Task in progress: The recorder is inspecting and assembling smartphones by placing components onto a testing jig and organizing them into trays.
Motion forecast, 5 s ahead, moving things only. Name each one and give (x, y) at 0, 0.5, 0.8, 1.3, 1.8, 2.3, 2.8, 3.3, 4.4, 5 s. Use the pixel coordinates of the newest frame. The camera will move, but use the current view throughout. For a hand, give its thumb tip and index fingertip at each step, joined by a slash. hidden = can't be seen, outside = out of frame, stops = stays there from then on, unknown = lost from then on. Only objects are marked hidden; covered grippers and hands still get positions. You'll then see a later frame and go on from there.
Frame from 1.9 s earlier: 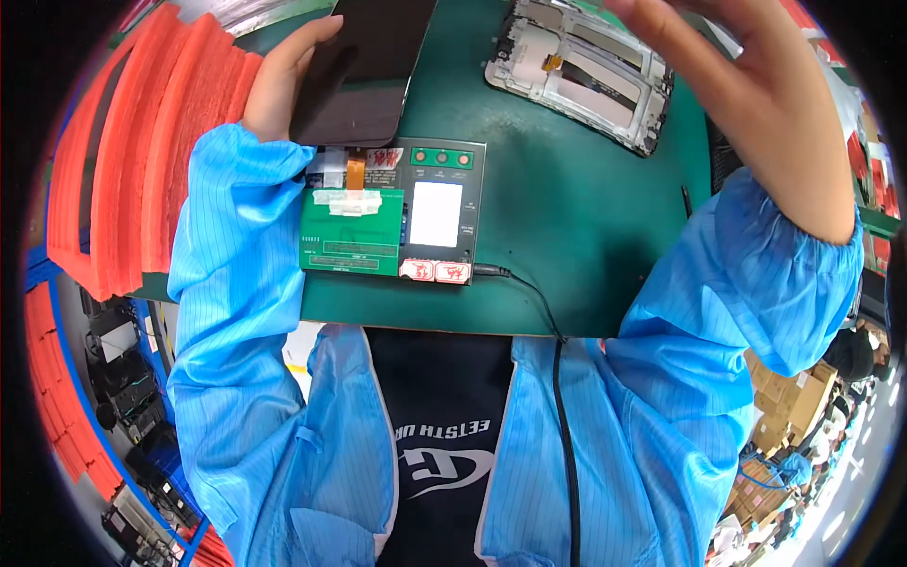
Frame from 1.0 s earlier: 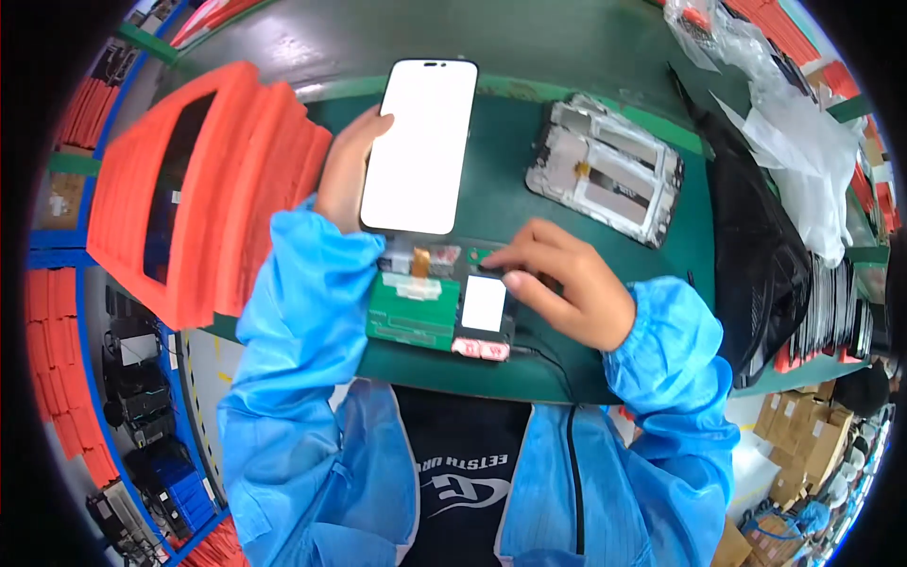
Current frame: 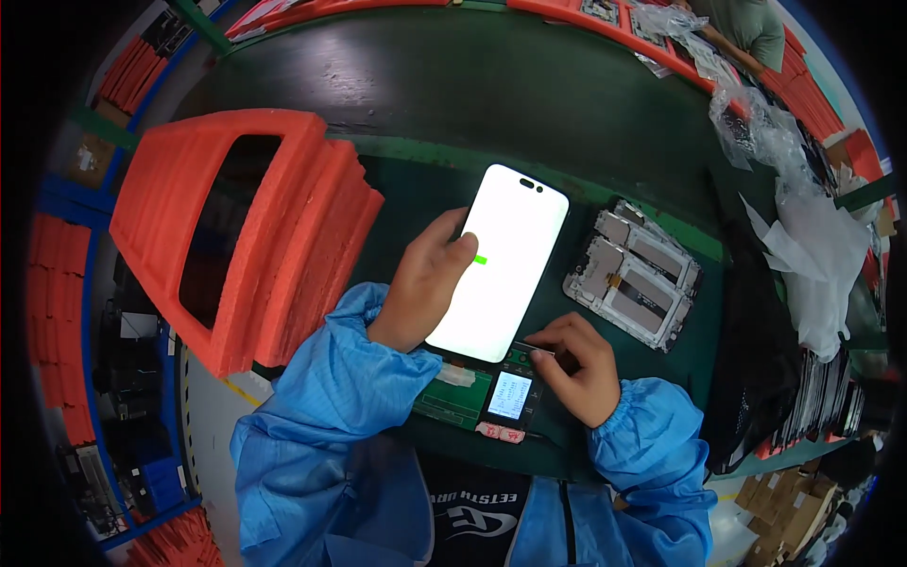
black smartphone screen assembly: (497, 264) (513, 278) (488, 240) (388, 390) (198, 191) (199, 185) (183, 204) stops
black smartphone screen assembly: (626, 285) (626, 285) (626, 285) (626, 285) (626, 285) (626, 285) (640, 277) (543, 265) (546, 249) (547, 242)
orange flex ribbon cable: (465, 339) (465, 339) (465, 339) (465, 339) (465, 339) (465, 339) (465, 339) (465, 339) (465, 339) (473, 316)
left hand: (483, 242)/(483, 217) (483, 240)/(500, 203) (454, 216)/(464, 177) (307, 417)/(285, 334) (177, 176)/(181, 153) (187, 196)/(192, 151) (189, 331)/(167, 271) (507, 262)/(549, 238) (492, 286)/(494, 253) (503, 263)/(518, 269)
right hand: (546, 354)/(535, 342) (521, 306)/(513, 282) (497, 291)/(483, 271) (578, 257)/(570, 224) (618, 266)/(610, 244) (586, 319)/(594, 250) (605, 307)/(609, 241) (601, 181)/(545, 176) (519, 253)/(528, 210) (525, 240)/(535, 207)

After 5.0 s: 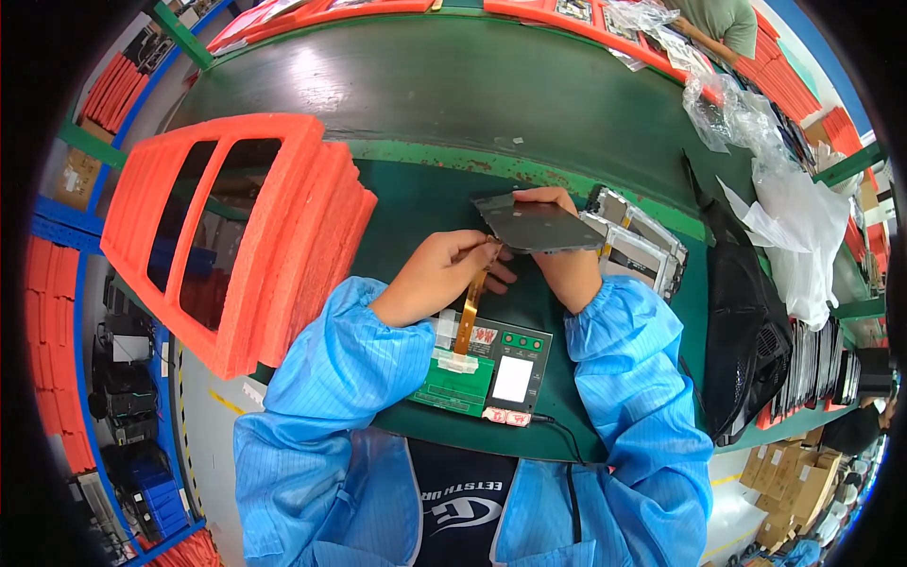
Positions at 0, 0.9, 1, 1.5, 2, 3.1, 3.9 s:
black smartphone screen assembly: (537, 227) (535, 231) (535, 232) (532, 237) (529, 239) (472, 257) (480, 254)
orange flex ribbon cable: (472, 302) (471, 306) (472, 307) (473, 307) (454, 338) stops
left hand: (495, 251)/(509, 257) (495, 251)/(508, 259) (495, 250)/(508, 258) (497, 245)/(511, 251) (478, 240)/(490, 244) (458, 228)/(478, 214) (460, 226)/(475, 204)
right hand: (514, 229)/(522, 197) (512, 236)/(522, 198) (512, 236)/(522, 197) (503, 239)/(521, 199) (502, 242)/(517, 198) (543, 313)/(533, 263) (545, 269)/(532, 260)

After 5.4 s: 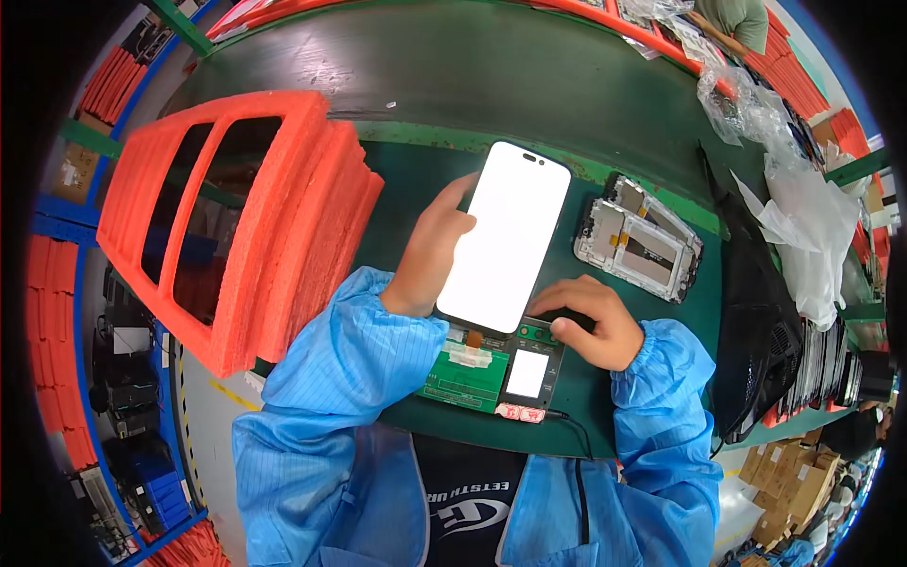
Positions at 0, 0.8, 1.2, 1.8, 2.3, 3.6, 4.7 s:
black smartphone screen assembly: (503, 237) (505, 242) (503, 238) (505, 233) (117, 365) (139, 196) (139, 196)
black smartphone screen assembly: (633, 248) (633, 248) (633, 248) (633, 248) (633, 248) (647, 238) (509, 210)
left hand: (474, 216)/(495, 180) (483, 205)/(488, 174) (474, 201)/(489, 173) (473, 197)/(490, 163) (110, 407)/(72, 363) (218, 224)/(217, 167) (499, 225)/(513, 186)
right hand: (554, 325)/(539, 313) (548, 324)/(536, 304) (513, 257)/(500, 238) (518, 259)/(499, 242) (601, 248)/(594, 204) (596, 253)/(596, 205) (541, 215)/(537, 202)

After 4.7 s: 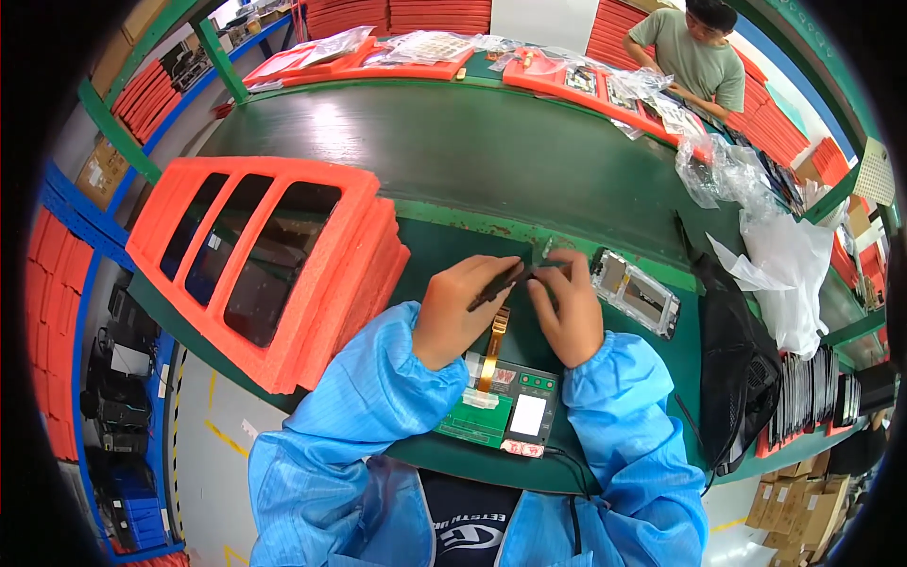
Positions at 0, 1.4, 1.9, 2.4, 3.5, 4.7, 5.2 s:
black smartphone screen assembly: (513, 279) (549, 276) (546, 282) (544, 284) (496, 307) stops
orange flex ribbon cable: (495, 344) (494, 349) (494, 351) (493, 353) (483, 367) stops
left hand: (505, 292)/(517, 260) (514, 307)/(523, 310) (513, 310)/(522, 311) (510, 307)/(521, 304) (491, 281)/(503, 282) (483, 277)/(484, 250) (484, 282)/(486, 248)
right hand: (539, 284)/(535, 274) (529, 292)/(535, 260) (528, 297)/(539, 260) (527, 299)/(536, 260) (521, 339)/(509, 322) (556, 376)/(542, 364) (559, 369)/(544, 362)

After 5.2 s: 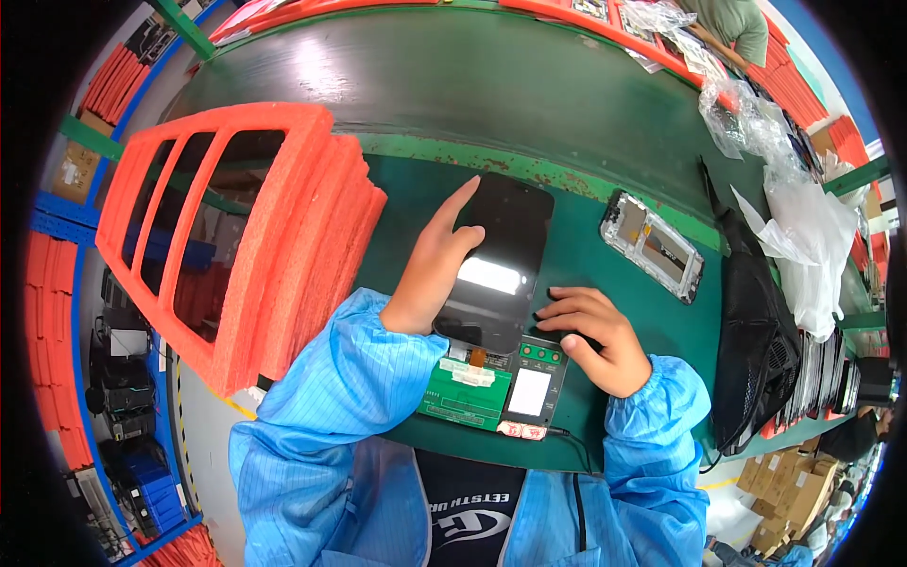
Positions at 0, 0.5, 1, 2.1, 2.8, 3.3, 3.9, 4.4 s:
black smartphone screen assembly: (495, 264) (501, 256) (502, 255) (506, 255) (508, 244) (45, 314) (133, 162) (136, 181)
left hand: (477, 231)/(480, 187) (471, 232)/(484, 175) (466, 232)/(479, 168) (474, 223)/(473, 160) (475, 240)/(467, 156) unknown

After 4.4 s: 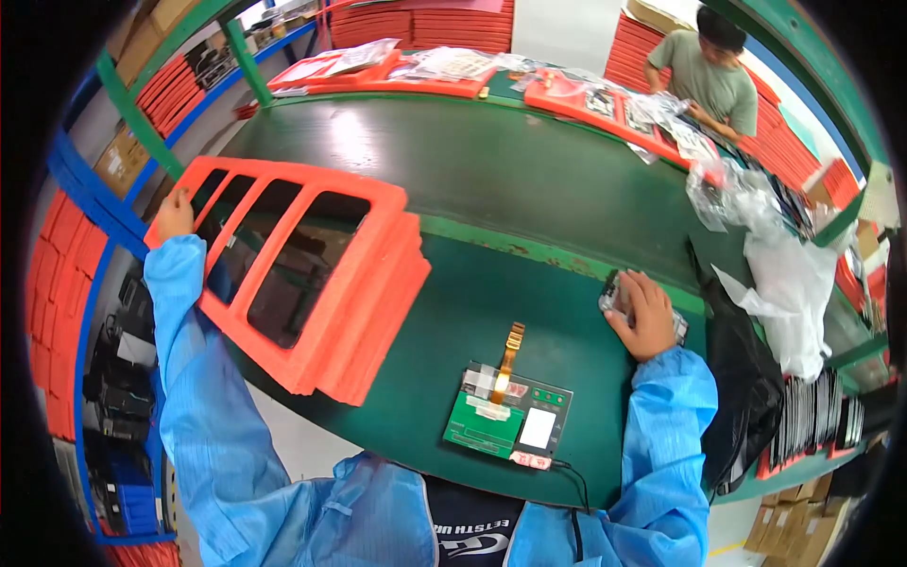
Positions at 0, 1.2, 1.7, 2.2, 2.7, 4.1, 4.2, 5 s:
black smartphone screen assembly: (639, 308) (533, 286) (539, 307) (570, 302) (568, 302) (560, 307) stops
orange flex ribbon cable: (509, 357) (509, 357) (509, 357) (510, 370) (511, 369) (506, 375) (506, 375) (502, 390)
left hand: (191, 187)/(191, 185) (511, 310)/(533, 273) (513, 307)/(528, 274) (528, 323)/(532, 307) (532, 322)/(543, 327) (527, 330)/(539, 331) (527, 329)/(540, 331) (520, 305)/(527, 308)
right hand: (619, 314)/(632, 276) (582, 273)/(572, 261) (548, 320)/(542, 306) (560, 315)/(555, 295) (552, 321)/(551, 303) (544, 322)/(546, 307) stops

